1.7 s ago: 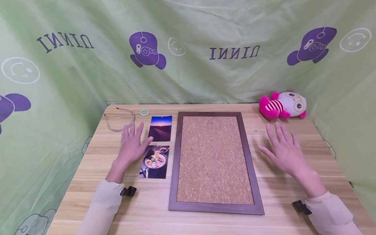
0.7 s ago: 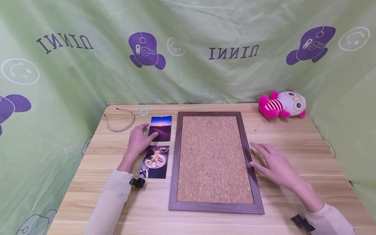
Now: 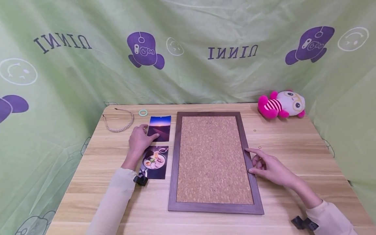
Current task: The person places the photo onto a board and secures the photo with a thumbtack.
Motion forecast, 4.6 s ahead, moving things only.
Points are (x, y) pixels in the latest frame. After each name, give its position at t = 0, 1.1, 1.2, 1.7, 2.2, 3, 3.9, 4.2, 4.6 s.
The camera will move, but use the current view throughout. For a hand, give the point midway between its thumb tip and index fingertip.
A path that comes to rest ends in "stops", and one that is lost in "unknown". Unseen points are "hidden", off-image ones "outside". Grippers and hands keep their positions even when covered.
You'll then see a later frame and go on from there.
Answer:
sunset landscape photo: (159, 129) (159, 128) (159, 128) (160, 121) (173, 122) (196, 135) (205, 137) stops
left hand: (151, 131) (147, 127) (147, 127) (148, 124) (160, 124) (186, 135) (195, 139) stops

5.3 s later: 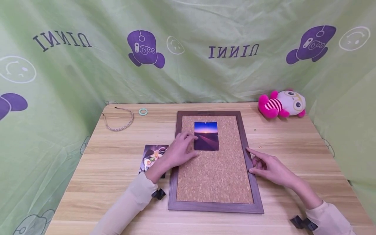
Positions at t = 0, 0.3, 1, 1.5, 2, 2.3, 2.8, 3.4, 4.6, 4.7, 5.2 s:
small gold thumbtack: (260, 147) (260, 147) (260, 147) (260, 147) (260, 146) (260, 146) (260, 143) (249, 134) (215, 122) (212, 122) (207, 120)
right hand: (249, 160) (249, 160) (251, 156) (261, 149) (261, 148) (262, 149) (262, 146) (253, 134) (217, 120) (215, 119) (208, 119)

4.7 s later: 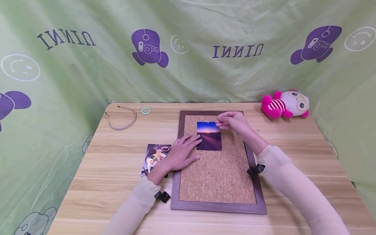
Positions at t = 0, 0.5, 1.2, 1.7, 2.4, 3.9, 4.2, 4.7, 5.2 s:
right hand: (218, 118) (211, 119) (210, 121) stops

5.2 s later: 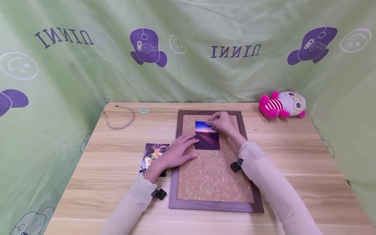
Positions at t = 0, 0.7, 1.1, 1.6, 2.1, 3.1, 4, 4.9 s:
ramen bowl photo: (152, 158) (152, 158) (152, 158) (152, 158) (152, 158) (157, 158) (157, 159) (159, 152)
left hand: (198, 148) (190, 146) (182, 149) (161, 150) (149, 151) (148, 154) (144, 154) (142, 149)
right hand: (209, 122) (218, 124) (226, 132) (240, 145) (249, 162) (252, 170) stops

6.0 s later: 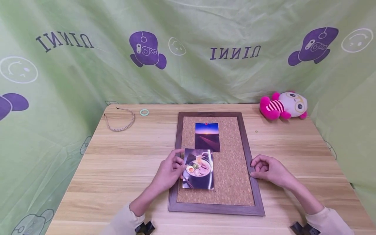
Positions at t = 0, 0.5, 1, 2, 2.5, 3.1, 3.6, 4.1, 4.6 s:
ramen bowl photo: (199, 169) (210, 174) stops
left hand: (185, 160) (198, 164) (198, 163) (198, 163) (197, 163) (202, 174) stops

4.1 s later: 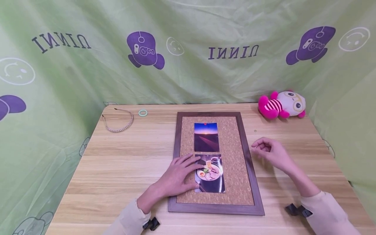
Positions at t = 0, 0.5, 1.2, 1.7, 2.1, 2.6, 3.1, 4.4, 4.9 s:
small gold thumbtack: (255, 131) (255, 131) (255, 131) (254, 131) (254, 132) (258, 130) (254, 129) (226, 141) (213, 145)
right hand: (254, 150) (259, 134) (257, 132) (257, 132) (258, 132) (260, 130) (257, 129) (228, 141) (214, 146)

